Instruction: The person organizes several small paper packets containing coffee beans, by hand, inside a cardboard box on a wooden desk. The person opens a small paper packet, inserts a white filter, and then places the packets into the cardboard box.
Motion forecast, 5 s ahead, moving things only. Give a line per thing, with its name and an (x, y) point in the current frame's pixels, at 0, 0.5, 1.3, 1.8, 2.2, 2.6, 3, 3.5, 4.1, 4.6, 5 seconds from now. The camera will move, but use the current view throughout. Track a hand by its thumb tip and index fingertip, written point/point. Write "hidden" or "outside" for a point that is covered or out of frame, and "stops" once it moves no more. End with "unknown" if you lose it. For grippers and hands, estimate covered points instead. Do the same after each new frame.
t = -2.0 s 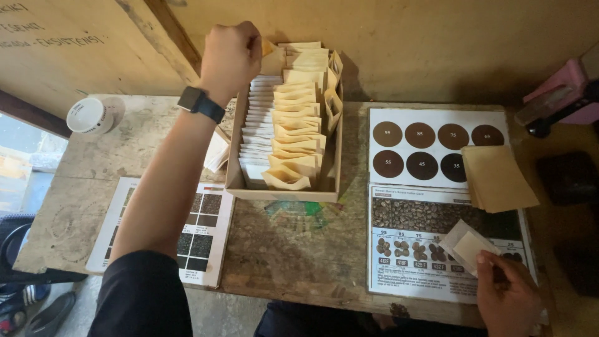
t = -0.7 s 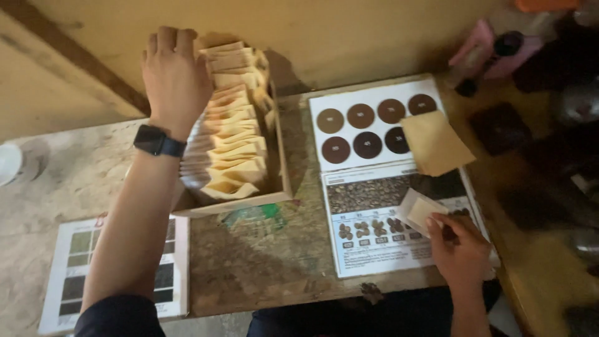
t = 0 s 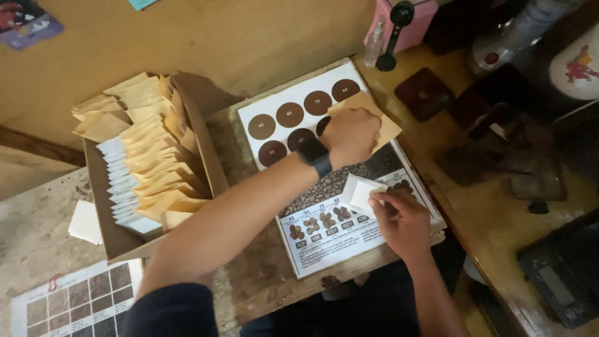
white drip coffee filter: (363, 195) (365, 195) (364, 195) (365, 196) (366, 196) (363, 197) (354, 191) (341, 211) (344, 200) (351, 201) (353, 199)
kraft paper packet: (373, 120) (369, 117) (366, 115) (363, 114) (342, 119) (297, 168) (311, 166) (305, 165) (304, 176) stops
left hand: (376, 142)/(368, 133) (382, 143)/(374, 133) (385, 145)/(377, 130) (383, 142)/(377, 137) (327, 134)/(334, 132) (301, 191)/(307, 195) (316, 191)/(317, 194) (316, 189)/(316, 183) (325, 197)/(328, 191) (330, 199)/(333, 194) (331, 200)/(333, 200)
right hand: (367, 203)/(371, 195) (369, 201)/(372, 197) (370, 202)/(373, 198) (371, 203)/(374, 198) (374, 201)/(375, 196) (367, 206)/(371, 199) (355, 204)/(365, 194) (348, 218)/(354, 205) (348, 203)/(355, 189) (337, 197)/(348, 202) (339, 192)/(347, 193)

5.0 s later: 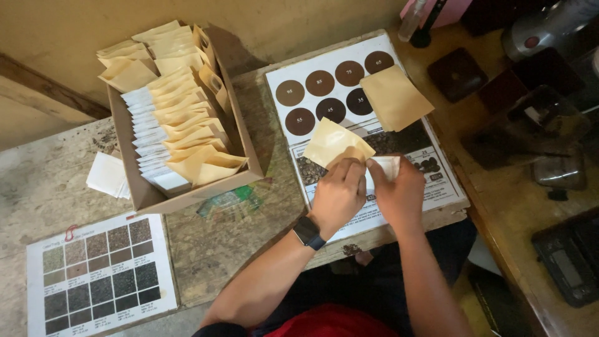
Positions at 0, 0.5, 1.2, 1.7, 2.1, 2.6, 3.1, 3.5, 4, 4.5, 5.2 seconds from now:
white drip coffee filter: (383, 171) (384, 170) (358, 186) (337, 199) (335, 199) (343, 191) (414, 160) (396, 168) (387, 174) stops
kraft paper packet: (337, 146) (339, 149) (342, 162) (323, 161) (323, 159) (322, 148) (362, 136) (344, 151) (342, 150) (338, 156) (338, 160)
left hand: (361, 170)/(363, 171) (364, 171)/(364, 172) (323, 137)/(348, 151) (330, 154)/(348, 147) (334, 152)/(352, 156) (340, 152)/(348, 160) (372, 175)/(355, 180) (368, 178)/(358, 182) (361, 179)/(354, 183) (365, 184)/(353, 188) (362, 183)/(354, 191)
right hand: (369, 163)/(376, 166) (370, 169)/(375, 163) (354, 181)/(352, 175) (343, 189)/(337, 186) (341, 189)/(335, 187) (341, 182)/(338, 180) (389, 150)/(398, 156) (370, 164)/(380, 172) (367, 184)/(372, 184) (370, 183)/(382, 181) (371, 190)/(383, 175)

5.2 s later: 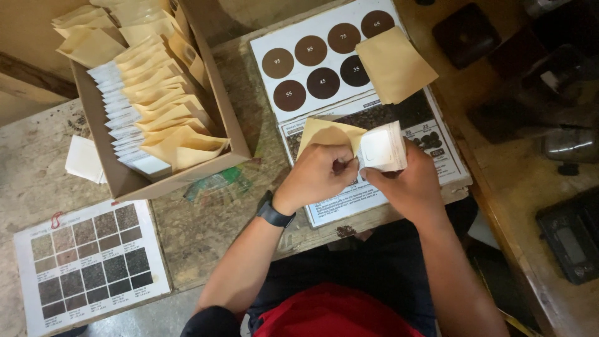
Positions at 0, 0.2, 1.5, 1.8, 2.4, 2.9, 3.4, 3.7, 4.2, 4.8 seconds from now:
white drip coffee filter: (383, 148) (380, 145) (363, 136) (358, 141) (351, 153) (367, 160) (381, 156) (386, 155) (386, 149) (336, 188)
kraft paper packet: (330, 139) (329, 140) (295, 85) (296, 85) (291, 87) (316, 112) (340, 124) (339, 128) (333, 125) (326, 146)
left hand: (356, 163)/(347, 172) (356, 162)/(347, 173) (308, 120)/(304, 100) (309, 118)/(303, 110) (303, 116)/(305, 101) (325, 132)/(325, 135) (348, 154)/(353, 148) (355, 158)/(359, 148) (360, 154)/(358, 158) (329, 122)/(347, 130)
right hand: (366, 170)/(380, 154) (365, 165)/(380, 150) (353, 138)/(370, 141) (360, 145)/(370, 146) (358, 162)/(368, 121) (362, 163)/(355, 150) (366, 161)/(371, 148) (370, 155)/(378, 142) (366, 148)/(377, 141) (336, 179)/(338, 174)

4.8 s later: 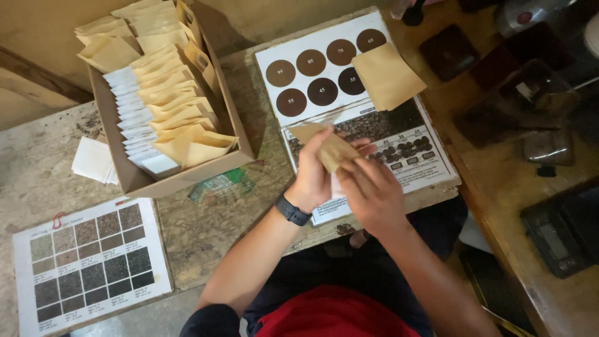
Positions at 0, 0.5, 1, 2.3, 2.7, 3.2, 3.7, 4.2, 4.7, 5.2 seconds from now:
white drip coffee filter: (337, 185) (338, 181) (373, 162) (389, 154) (383, 157) (379, 159) (377, 162) (377, 166) (390, 163) (371, 171)
kraft paper packet: (328, 147) (321, 150) (340, 130) (344, 130) (342, 135) (342, 138) (339, 143) (342, 144) (345, 143) (356, 144)
left hand: (330, 125)/(346, 133) (329, 143)/(345, 129) (335, 128)/(354, 140) (360, 162)/(354, 168) (362, 166)/(353, 172) (358, 170)/(354, 175) (361, 174)/(356, 176) (361, 175)/(357, 179) (364, 174)/(362, 176) (339, 129)/(367, 143)
right hand: (337, 177)/(339, 172) (343, 177)/(336, 173) (364, 155)/(372, 158) (372, 152)/(385, 148) (367, 174)/(384, 130) (366, 172)/(386, 119) (365, 173)/(377, 132) (366, 176)/(378, 139) (382, 165)/(404, 129) (376, 162)/(372, 154)

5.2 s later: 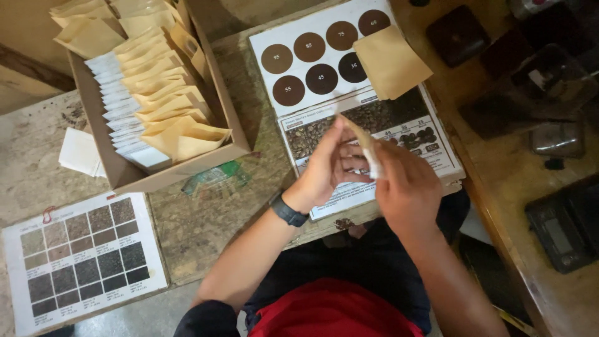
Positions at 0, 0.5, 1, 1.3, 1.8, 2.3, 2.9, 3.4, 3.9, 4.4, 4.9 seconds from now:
white drip coffee filter: (373, 165) (343, 183) (344, 184) (349, 183) (396, 155) (384, 157) (381, 154) (376, 155) (385, 154) (380, 156) (339, 177)
kraft paper packet: (358, 137) (328, 141) (325, 139) (328, 143) (353, 126) (347, 135) (338, 137) (341, 132) (352, 119) (335, 122) (320, 138)
left hand: (339, 121)/(369, 135) (337, 144)/(359, 130) (331, 151)/(360, 119) (335, 156)/(363, 125) (381, 155)/(370, 163) (370, 160)/(358, 176) (366, 156)/(361, 169) (361, 153)/(358, 164) (368, 158)/(361, 164) (366, 156)/(361, 166) (327, 132)/(341, 120)
right hand: (378, 156)/(375, 147) (353, 172)/(346, 169) (350, 170)/(345, 172) (357, 163)/(350, 168) (385, 148)/(392, 154) (383, 152)/(389, 164) (377, 150)/(385, 163) (374, 155)/(385, 171) (381, 152)/(386, 168) (372, 148)/(373, 151) (359, 162)/(345, 160)

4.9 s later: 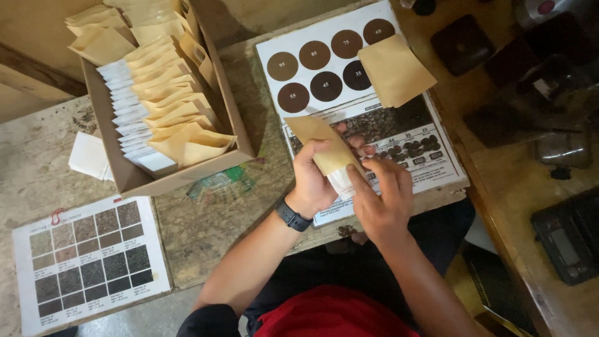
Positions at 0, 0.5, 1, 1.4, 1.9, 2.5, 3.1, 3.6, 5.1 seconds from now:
white drip coffee filter: (343, 183) (355, 175) (382, 164) (377, 168) (381, 166) (388, 162) (379, 168) (342, 190) (395, 161)
kraft paper packet: (324, 144) (331, 139) (359, 132) (365, 143) (361, 137) (349, 125) (362, 136) (330, 152) (362, 131)
left hand: (331, 139)/(345, 127) (337, 140)/(358, 132) (379, 166)/(364, 166) (369, 164)/(361, 175) (373, 167)/(365, 170) (365, 165)/(364, 170) (359, 151)/(362, 144) (333, 141)/(341, 141) (373, 173)/(368, 182)
right hand: (362, 169)/(348, 167) (363, 163)/(355, 163) (380, 158)/(380, 154) (379, 161)/(378, 155) (379, 165)/(370, 152) (379, 166)/(380, 139) (378, 165)/(368, 149) (351, 178)/(350, 180) (385, 165)/(384, 175)

